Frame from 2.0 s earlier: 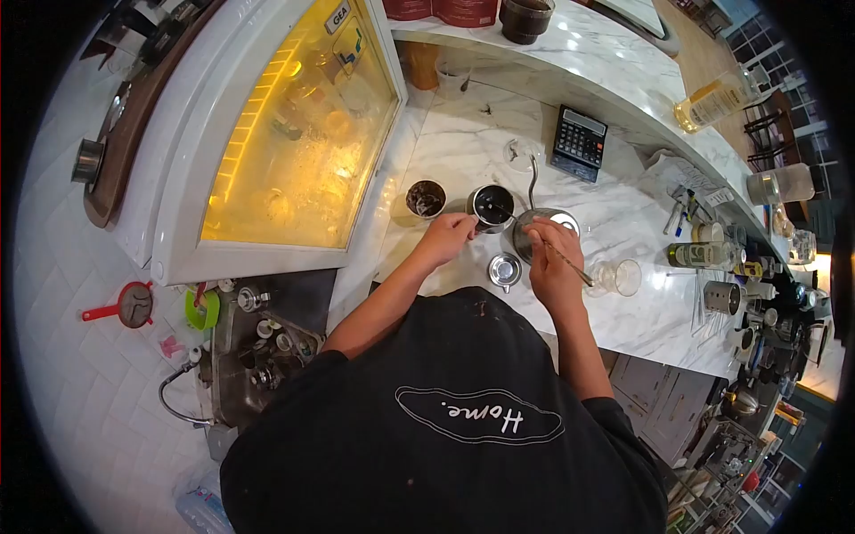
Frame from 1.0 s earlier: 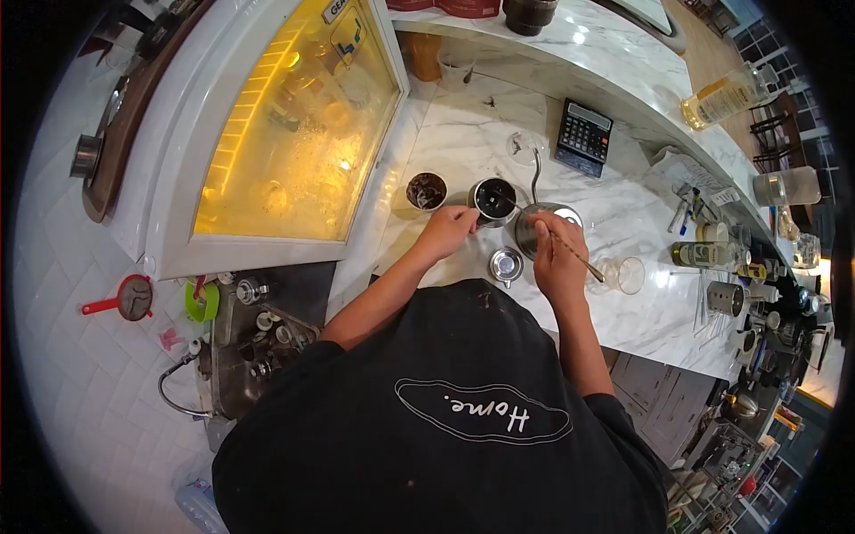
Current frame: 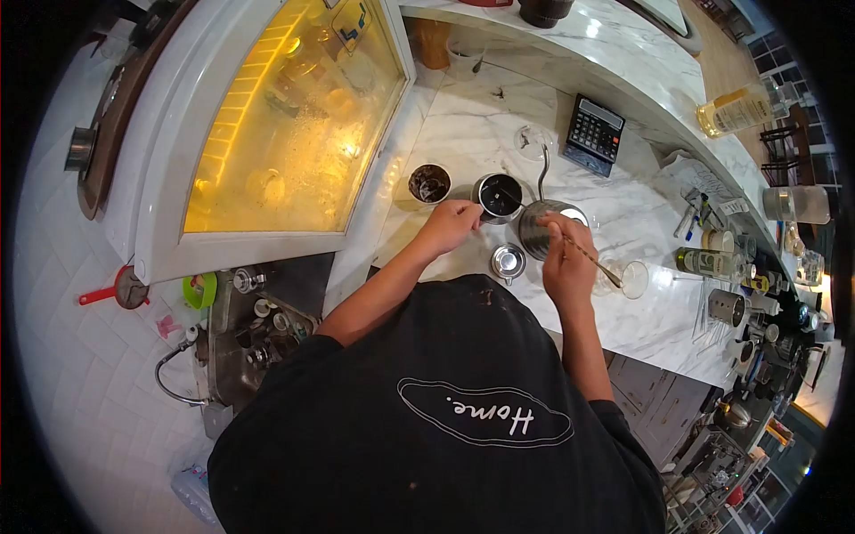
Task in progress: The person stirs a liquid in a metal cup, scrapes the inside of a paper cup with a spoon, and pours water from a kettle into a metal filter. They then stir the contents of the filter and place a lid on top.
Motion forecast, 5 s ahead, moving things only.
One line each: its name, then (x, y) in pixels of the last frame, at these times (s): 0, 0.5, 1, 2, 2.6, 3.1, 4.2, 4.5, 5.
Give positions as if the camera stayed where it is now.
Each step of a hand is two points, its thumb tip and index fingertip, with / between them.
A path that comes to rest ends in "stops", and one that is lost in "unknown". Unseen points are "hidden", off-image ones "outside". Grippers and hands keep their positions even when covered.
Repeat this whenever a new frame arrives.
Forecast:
long twisted metal bar spoon: (558, 236) (555, 233) (559, 233) (547, 246) (577, 221) (579, 226) (564, 236) (575, 238) (577, 232)
left hand: (479, 209)/(473, 227) (479, 209)/(474, 226) (477, 209)/(473, 226) (476, 208)/(471, 228) (477, 209)/(474, 228) (476, 210)/(471, 229) (461, 248)/(453, 233) (484, 279)/(483, 252) (486, 286)/(484, 255)
right hand: (553, 223)/(546, 220) (549, 221)/(542, 217) (553, 223)/(547, 221) (543, 234)/(537, 226) (581, 212)/(559, 215) (587, 215)/(562, 216) (590, 247)/(573, 238) (598, 245)/(580, 235) (601, 239)/(582, 230)

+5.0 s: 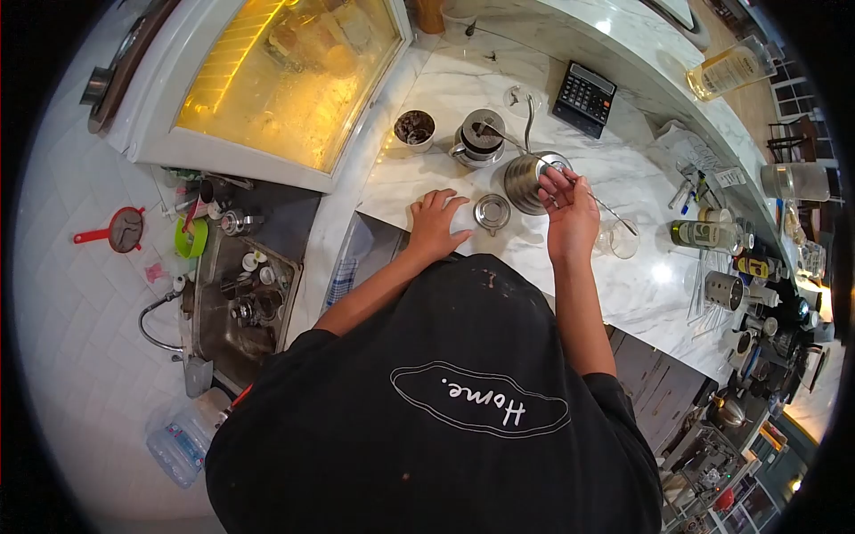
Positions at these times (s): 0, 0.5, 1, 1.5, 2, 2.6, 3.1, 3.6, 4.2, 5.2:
long twisted metal bar spoon: (558, 171) (567, 199) (562, 250) (558, 250) (583, 226) (521, 172) (499, 195) (494, 197) (499, 188) (504, 189)
perforated metal filter press disc: (482, 129) (492, 154) (495, 212) (493, 211) stops
left hand: (468, 234)/(466, 200) (454, 230)/(451, 199) (453, 233)/(453, 204) (450, 236)/(452, 206) (456, 191)/(437, 160) (457, 149)/(456, 156) (463, 148)/(460, 163) stops
right hand: (584, 178)/(563, 170) (598, 209)/(576, 200) (580, 251)/(563, 246) (572, 249)/(557, 245) (595, 220)/(574, 208) (513, 162)/(512, 157) (491, 185)/(493, 175) (487, 190)/(488, 182) (492, 183)/(492, 176) (500, 184)/(497, 179)

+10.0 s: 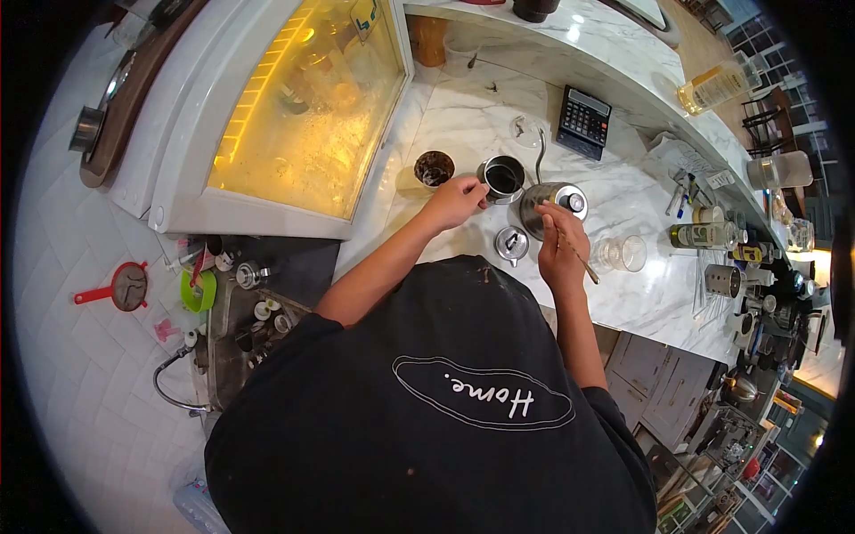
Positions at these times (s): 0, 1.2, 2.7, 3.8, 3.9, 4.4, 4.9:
long twisted metal bar spoon: (550, 223) (554, 223) (569, 292) (583, 219) (581, 214) (576, 207) (580, 200)
perforated metal filter press disc: (512, 243) (512, 243) (510, 240) (510, 174) (506, 173) stops
left hand: (486, 187)/(482, 201) (486, 187)/(482, 201) (470, 265)/(464, 257) (480, 203)/(469, 185) (482, 200)/(471, 183) (482, 193)/(478, 187) (482, 194)/(481, 198)
right hand: (544, 216)/(541, 209) (553, 220)/(545, 213) (580, 286)/(564, 281) (603, 221)/(581, 215) (599, 216)/(577, 210) (594, 205)/(570, 202) (602, 195)/(578, 196)

